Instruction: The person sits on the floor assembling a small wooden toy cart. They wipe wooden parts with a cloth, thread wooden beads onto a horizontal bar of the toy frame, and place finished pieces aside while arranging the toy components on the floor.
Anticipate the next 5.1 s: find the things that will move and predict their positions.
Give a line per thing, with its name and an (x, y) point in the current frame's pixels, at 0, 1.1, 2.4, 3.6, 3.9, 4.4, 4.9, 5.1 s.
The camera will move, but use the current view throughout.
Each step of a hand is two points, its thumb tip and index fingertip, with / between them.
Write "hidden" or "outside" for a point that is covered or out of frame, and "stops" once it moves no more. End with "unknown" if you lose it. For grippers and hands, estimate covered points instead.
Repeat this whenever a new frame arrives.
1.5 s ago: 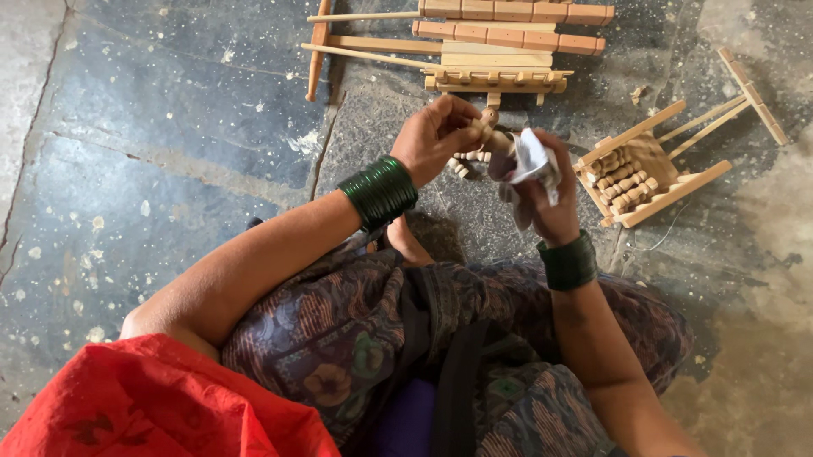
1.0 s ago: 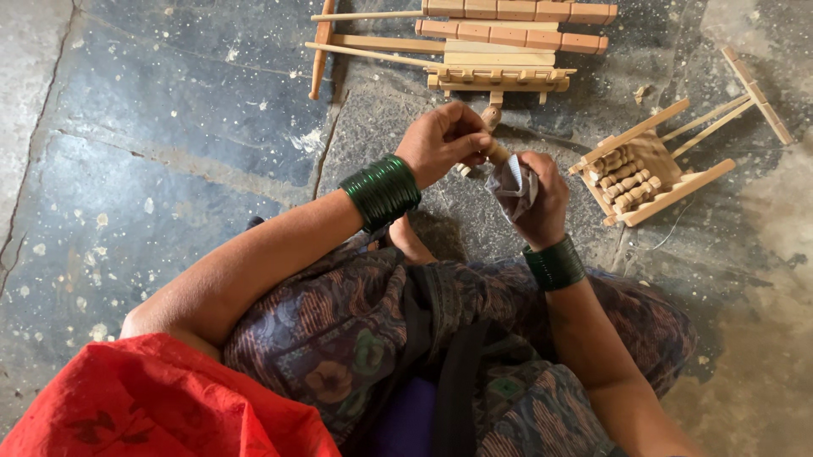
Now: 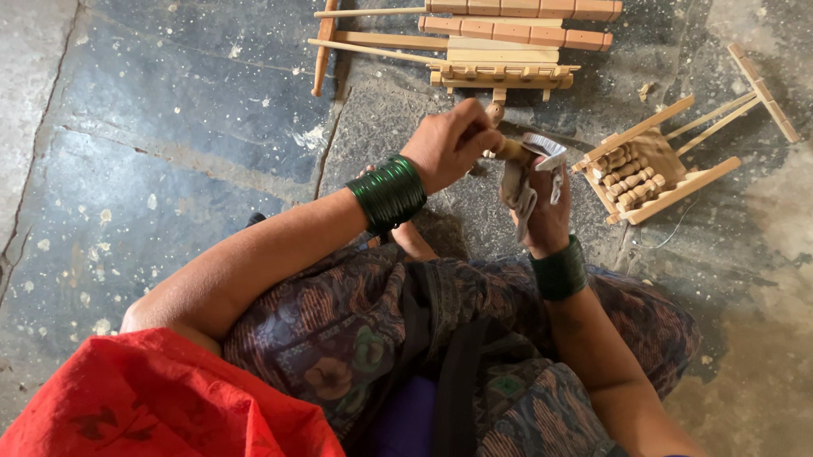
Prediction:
stained white cloth: (530, 171) (532, 173) (516, 219) (616, 189) (628, 173) (469, 185) (479, 182) (483, 187)
turned wooden spindle: (508, 149) (511, 147) (517, 171) (623, 166) (625, 165) stops
left hand: (495, 132)/(485, 132) (490, 135)/(489, 131) (464, 163)/(468, 145) (461, 158)/(468, 135) (464, 155)/(470, 132) (461, 148)/(467, 125) (451, 150)/(460, 126) (451, 148)/(456, 118)
right hand: (537, 161)/(520, 153) (523, 162)/(518, 142) (515, 211)/(510, 194) (616, 176)/(624, 160) (627, 162)/(634, 160) (468, 179)/(462, 164) (469, 176)/(468, 168) (479, 171)/(476, 163)

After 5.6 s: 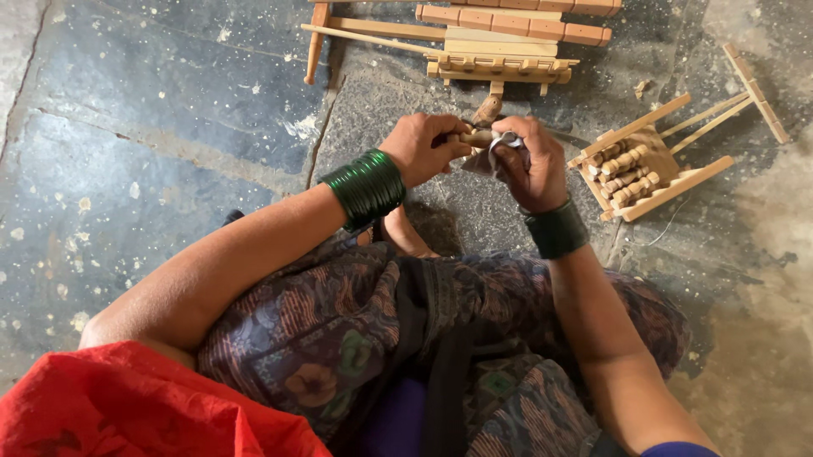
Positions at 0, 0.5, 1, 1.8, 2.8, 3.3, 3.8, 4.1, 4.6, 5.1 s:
stained white cloth: (500, 150) (510, 157) (512, 151) (498, 173) (508, 150) (537, 177) (543, 155) stops
pale turned wooden spindle: (475, 138) (484, 136) (493, 134) (500, 144) (490, 134) (507, 139) stops
left hand: (469, 151)/(466, 142) (474, 134)/(481, 128) (478, 129)/(477, 164) (475, 148)/(469, 133) (481, 140)/(475, 123) (496, 139)/(488, 125) (480, 121)/(471, 121) (486, 138)/(483, 125) (489, 146)/(497, 119) (480, 114)/(474, 143)
right hand: (500, 143)/(501, 124) (516, 129)/(496, 136) (514, 147)/(523, 116) (490, 160)/(494, 126) (479, 142)/(498, 119) (541, 120)/(518, 123) (516, 144)/(529, 128) (530, 130)/(529, 121) (530, 135)/(536, 121) (521, 146)/(533, 129)

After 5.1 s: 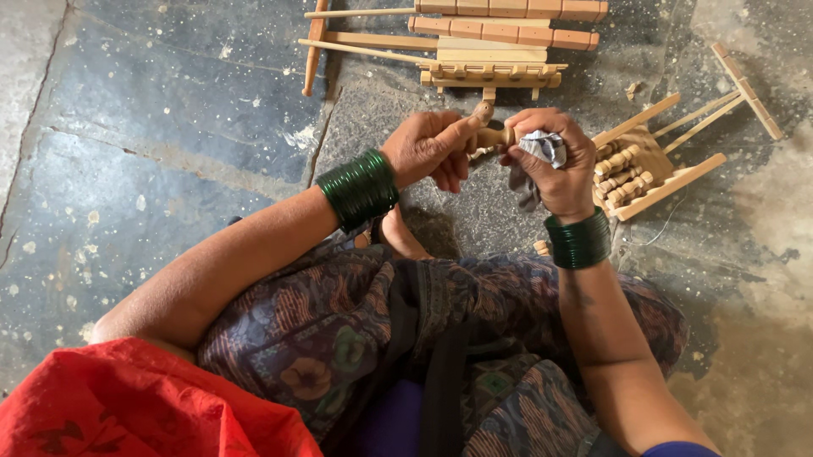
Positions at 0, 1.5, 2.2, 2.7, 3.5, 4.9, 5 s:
stained white cloth: (537, 157) (539, 139) (479, 137) (490, 138) (490, 153) (495, 151) (498, 149)
pale turned wooden spindle: (493, 137) (495, 152) (454, 128) (464, 133) hidden (466, 140) (466, 137)
left hand: (471, 120)/(467, 148) (474, 134)/(468, 157) (460, 138)/(456, 123) (463, 138)/(445, 130) (464, 147)/(469, 143) (465, 141)/(464, 135) (464, 130)/(456, 132)
right hand: (512, 149)/(523, 132) (586, 136)/(566, 95) (480, 149)/(473, 134) (493, 149)/(480, 138) (485, 154)/(475, 151) (500, 142)/(481, 145) (497, 145)/(483, 140)

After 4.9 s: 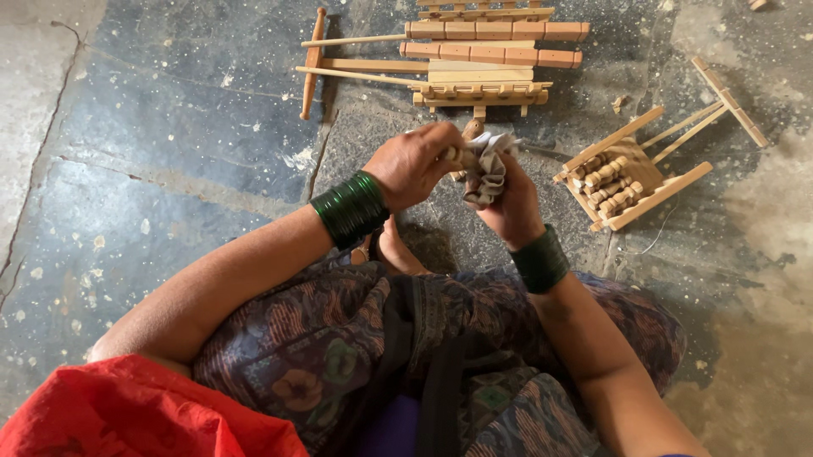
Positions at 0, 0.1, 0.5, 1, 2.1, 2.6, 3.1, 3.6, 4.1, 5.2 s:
stained white cloth: (488, 166) (490, 164) (475, 175) (482, 154) (472, 244) (470, 269) (599, 232) (602, 226) (599, 227) (526, 258)
pale turned wooden spindle: (459, 156) (460, 153) (446, 153) (441, 148) (454, 191) (464, 199) (618, 183) (617, 183) (617, 181) (614, 190)
left hand: (457, 157)/(456, 151) (455, 147)/(448, 149) (437, 133)/(437, 176) (444, 155)/(442, 138) (425, 181)/(443, 171) (446, 198)/(463, 172) (448, 210)/(458, 188) (439, 213)/(450, 201) stops
right hand: (492, 157)/(474, 160) (489, 160)/(475, 156) (481, 176)/(474, 156) (490, 151)/(472, 153) (470, 219)/(459, 198) (462, 249)/(448, 239) (597, 205)/(586, 204) (609, 203)/(597, 196) (606, 201)/(593, 192) (532, 261)/(524, 251)

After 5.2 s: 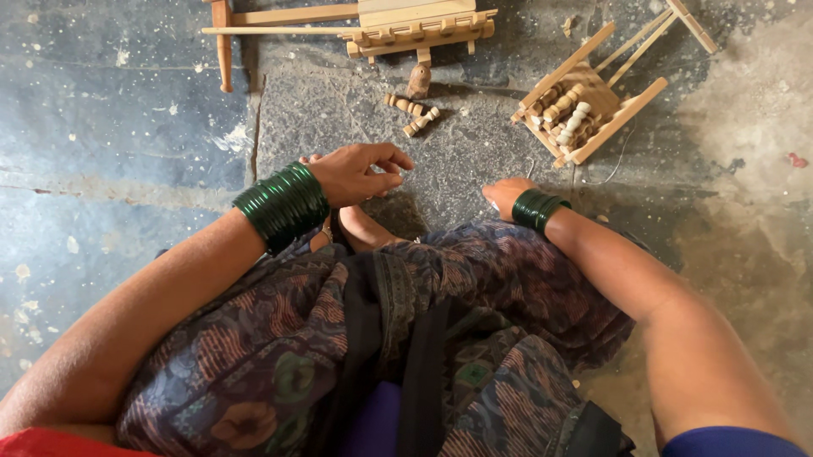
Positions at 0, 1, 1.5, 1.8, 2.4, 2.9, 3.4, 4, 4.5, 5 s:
stained white cloth: (493, 203) (468, 123) (432, 132) (443, 138) (456, 134) (456, 131) (450, 123) (449, 116) (443, 146) (441, 130)
turned wooden spindle: hidden (416, 131) (422, 132) (424, 131) (428, 127) (437, 142) (440, 114) (440, 122) (430, 134) (417, 122)
left hand: (399, 179)/(408, 166) (416, 156)/(406, 145) (411, 135)/(409, 123) (409, 137)/(425, 124) (423, 129)/(412, 127) (424, 131)/(423, 167) (416, 124)/(415, 126) (426, 135)/(411, 111) (429, 142)/(424, 123) (410, 121)/(404, 105)
right hand: (499, 205)/(490, 196) (471, 94)/(471, 85) (450, 112)/(433, 109) (437, 134)/(423, 131) (445, 134)/(448, 121) (464, 135)/(458, 122) (450, 119)/(443, 117) (436, 128)/(445, 115) (419, 142)/(428, 128) (422, 144)/(428, 118)

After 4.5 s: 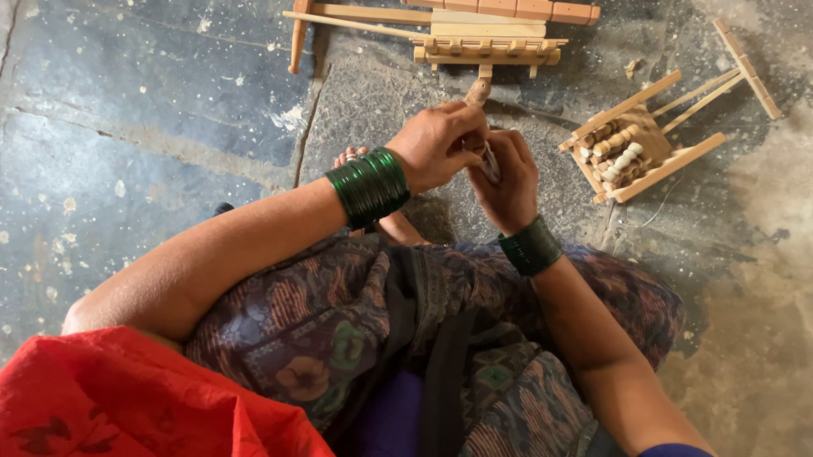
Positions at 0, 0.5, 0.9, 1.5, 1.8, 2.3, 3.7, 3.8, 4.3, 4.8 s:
stained white cloth: (488, 161) (487, 147) (499, 149) (507, 141) (511, 144) (510, 142) (486, 162) (484, 171) stops
turned wooden spindle: (478, 147) (467, 134) (468, 135) (475, 129) (475, 131) (471, 124) (486, 127) (493, 132) (496, 135) (484, 140)
left hand: (476, 155)/(476, 135) (461, 131)/(459, 115) (451, 130)/(447, 121) (467, 134)/(461, 119) (461, 118)/(451, 131) (456, 126)/(454, 110) (462, 128)/(453, 124) (464, 139)/(457, 134) (469, 149)/(461, 133) (461, 166)/(451, 143)
right hand: (465, 154)/(477, 141) (467, 157)/(477, 133) (483, 146)/(491, 134) (507, 134)/(496, 126) (496, 143)/(502, 130) (543, 122)/(511, 128) (485, 148)/(480, 134) (490, 152)/(479, 133) (498, 145)/(481, 138) (477, 156)/(467, 142)

